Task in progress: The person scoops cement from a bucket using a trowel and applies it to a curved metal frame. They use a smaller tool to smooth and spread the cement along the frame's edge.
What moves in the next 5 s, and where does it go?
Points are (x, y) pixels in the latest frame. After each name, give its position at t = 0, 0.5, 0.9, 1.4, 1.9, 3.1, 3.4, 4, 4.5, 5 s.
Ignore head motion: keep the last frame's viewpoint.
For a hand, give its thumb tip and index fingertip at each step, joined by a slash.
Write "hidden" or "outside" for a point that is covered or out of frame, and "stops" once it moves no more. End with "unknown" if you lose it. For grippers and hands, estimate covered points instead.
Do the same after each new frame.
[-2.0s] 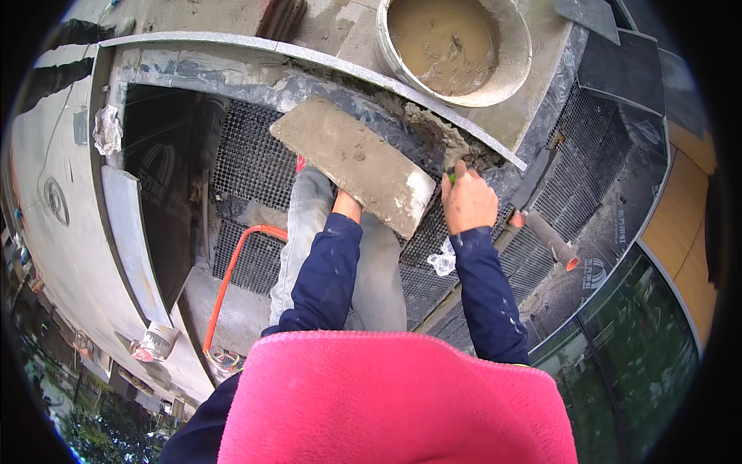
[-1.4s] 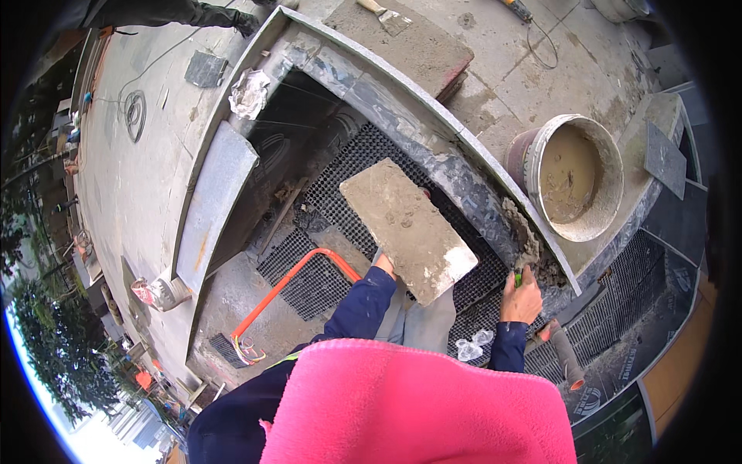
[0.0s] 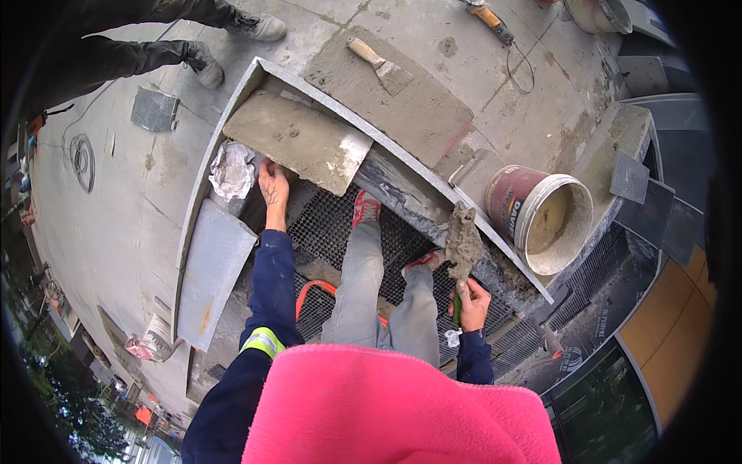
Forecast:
green-handled trowel: (461, 261) (344, 164) (303, 216) (334, 250) (456, 285) (468, 273) (470, 269) (472, 270) (464, 293) (451, 270)
wooden-handled putty knife: (381, 66) (381, 66) (402, 76) (393, 84) (478, 312) (460, 285) (464, 282) (465, 269) (484, 253) (470, 283)
left hand: (275, 170)/(272, 161) (367, 179)/(371, 174) (325, 250)/(319, 255) (348, 284)/(342, 286) (447, 315)/(437, 314) (460, 306)/(448, 297) (463, 302)/(450, 296) (465, 293)/(463, 292) (457, 315)/(454, 313) (447, 294)/(438, 293)
right hand: (461, 281)/(455, 280) (375, 179)/(371, 184) (382, 55)/(367, 38) (405, 77)/(400, 65) (480, 336)/(486, 330) (470, 299)/(463, 302) (473, 296)/(465, 299) (473, 287)/(472, 284) (494, 267)/(491, 271) (481, 306)/(473, 306)

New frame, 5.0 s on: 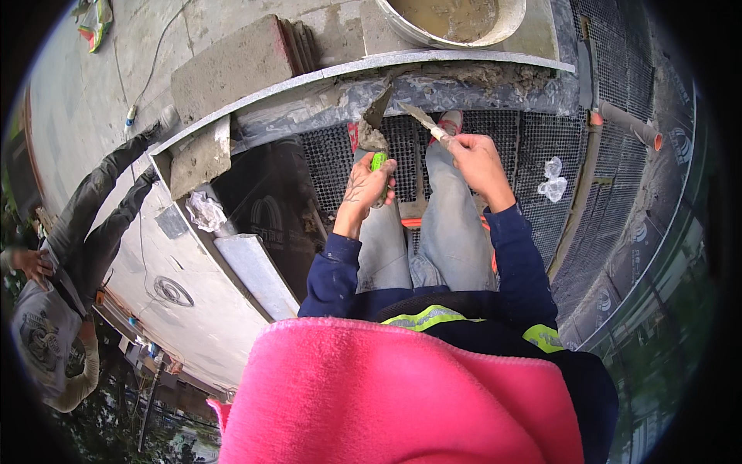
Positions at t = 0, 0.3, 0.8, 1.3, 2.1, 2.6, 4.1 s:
green-handled trowel: (374, 133) (391, 130) (380, 118) (388, 117) (363, 129) (360, 130) (371, 118)
wooden-handled putty knife: (431, 125) (408, 138) (425, 142) (415, 127) (437, 111) (421, 107) (395, 119)
left hand: (393, 160)/(391, 165) (404, 154)/(407, 159) (396, 144)/(392, 149) (400, 145)/(395, 161) (385, 155)/(382, 162) (376, 157)/(372, 159) (368, 157)/(358, 142)
right hand: (446, 140)/(447, 147) (415, 148)/(422, 148) (442, 154)/(451, 150) (426, 133)/(438, 128) (440, 127)/(448, 124) (421, 119)/(433, 118) (403, 131)/(417, 135)

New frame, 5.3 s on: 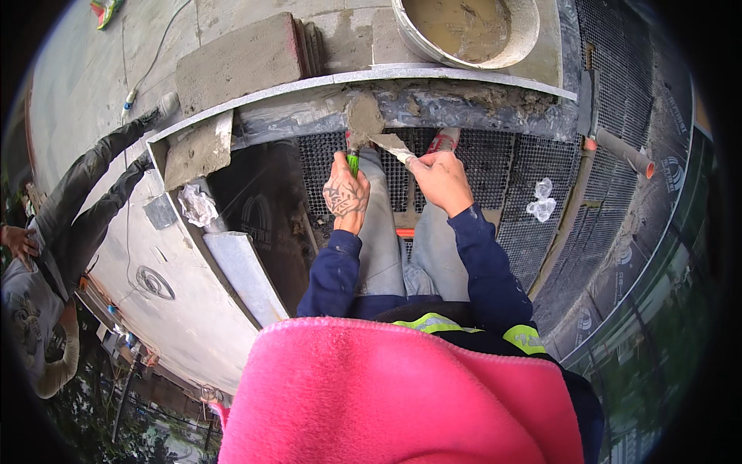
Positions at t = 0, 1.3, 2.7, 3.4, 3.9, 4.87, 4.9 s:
green-handled trowel: (361, 129) (382, 132) (367, 112) (390, 124) (382, 115) (365, 147) (365, 151)
wooden-handled putty knife: (398, 150) (407, 114) (451, 79) (410, 138) (399, 129) (450, 120) (452, 120)
left hand: (358, 172)/(347, 158) (372, 172)/(363, 158) (332, 114)/(337, 97) (348, 124)/(348, 121) (362, 142)/(358, 134) (318, 165)/(325, 148) (318, 167)/(326, 149)
right hand: (412, 158)/(422, 164) (419, 124)/(432, 132) (473, 88)/(476, 73) (418, 147)/(428, 152) (404, 133)/(411, 133) (452, 131)/(461, 124) (452, 136)/(461, 128)

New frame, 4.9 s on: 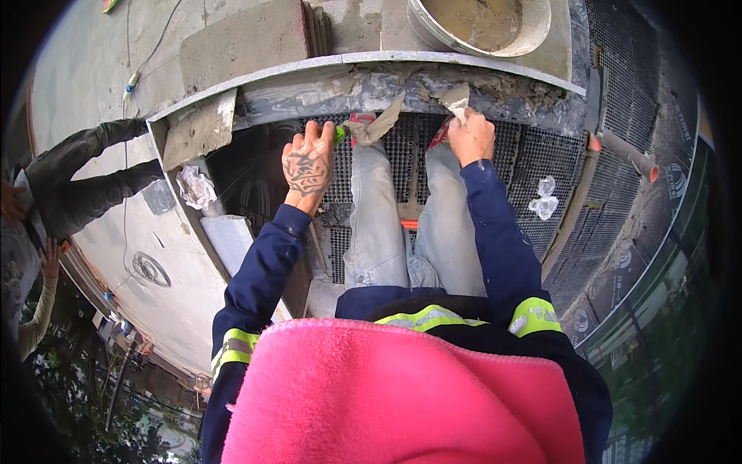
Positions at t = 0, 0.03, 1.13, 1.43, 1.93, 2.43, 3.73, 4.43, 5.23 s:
green-handled trowel: (371, 129) (370, 133) (388, 119) (391, 129) (396, 116) (404, 112) (413, 96) (409, 92) (422, 107)
wooden-handled putty knife: (458, 106) (461, 106) (406, 131) (433, 129) (413, 127) (428, 130) (436, 110) (423, 105) (476, 99)
left hand: (321, 145)/(329, 128) (321, 147)/(330, 129) (345, 124)/(356, 106) (342, 128)/(358, 112) (350, 117)/(362, 103) (360, 116)/(370, 99) (372, 103)/(378, 86) (396, 116)/(386, 104) (418, 136)/(407, 150)
right hand: (460, 117)/(469, 111) (460, 121)/(469, 114) (411, 143)/(417, 135) (437, 144)/(444, 128) (421, 140)/(422, 129) (434, 146)/(442, 129) (447, 126)/(444, 114) (416, 125)/(433, 115) (479, 135)/(485, 111)

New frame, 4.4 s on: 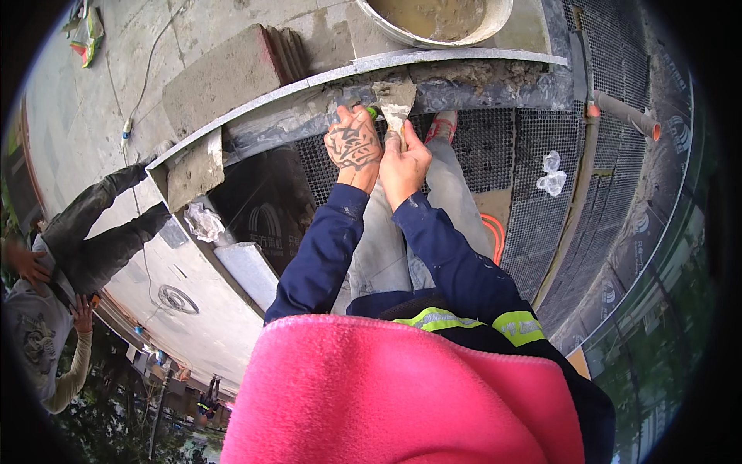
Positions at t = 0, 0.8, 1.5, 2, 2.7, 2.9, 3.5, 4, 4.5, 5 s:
green-handled trowel: (380, 102) (392, 118) (389, 114) (391, 112) (403, 111) (396, 116) (398, 113) (388, 101) (402, 106) (331, 171)
wooden-handled putty knife: (395, 114) (444, 98) (439, 94) (431, 98) (438, 86) (423, 96) (423, 101) (418, 107) (426, 99) (423, 86)
left hand: (372, 129)/(360, 120) (393, 147)/(387, 162) (367, 120)/(364, 153) (370, 117)/(376, 146) (397, 129)/(383, 158) (393, 135)/(376, 155) (398, 137)/(392, 153) (402, 128)/(389, 144) (403, 133)/(389, 146) (334, 210)/(322, 224)
right hand: (392, 135)/(409, 121) (453, 136)/(456, 108) (453, 118)/(452, 90) (455, 115)/(444, 97) (462, 106)/(452, 83) (451, 114)/(436, 90) (439, 124)/(438, 105) (437, 129)/(431, 107) (441, 121)/(445, 99) (452, 111)/(443, 90)

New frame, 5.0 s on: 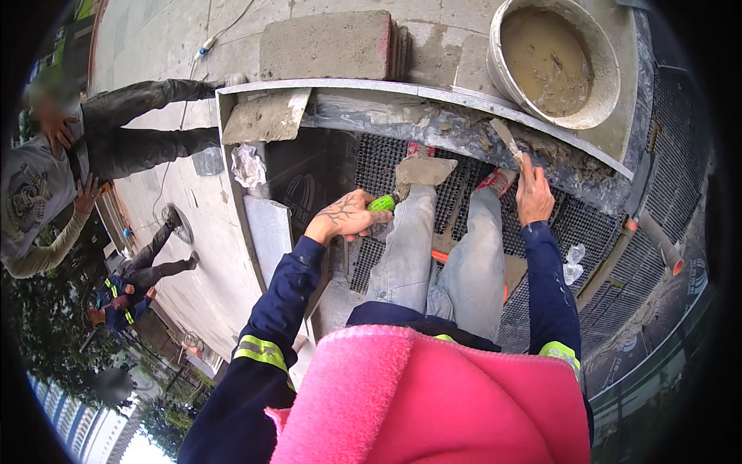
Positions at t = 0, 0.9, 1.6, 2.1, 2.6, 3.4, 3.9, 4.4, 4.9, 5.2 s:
green-handled trowel: (408, 181) (251, 119) stops
wooden-handled putty knife: (509, 142) (502, 191) (509, 144) (539, 149) (557, 161) (609, 191) (595, 185) (622, 193) (612, 183) (614, 186)
left hand: (392, 215)/(374, 223) (255, 135)/(254, 144) (338, 193)/(330, 190) (341, 185)/(337, 186) (376, 203)/(370, 208) (458, 240)/(420, 233) (451, 242)/(419, 234) (454, 240)/(422, 233) stops
right hand: (523, 175)/(525, 153) (495, 217)/(510, 211) (511, 162)/(507, 166) (540, 159)/(537, 165) (560, 169)/(556, 175) (615, 204)/(614, 204) (599, 201)/(600, 199) (625, 209)/(628, 206) (615, 195)/(618, 193) (617, 197)/(620, 194)

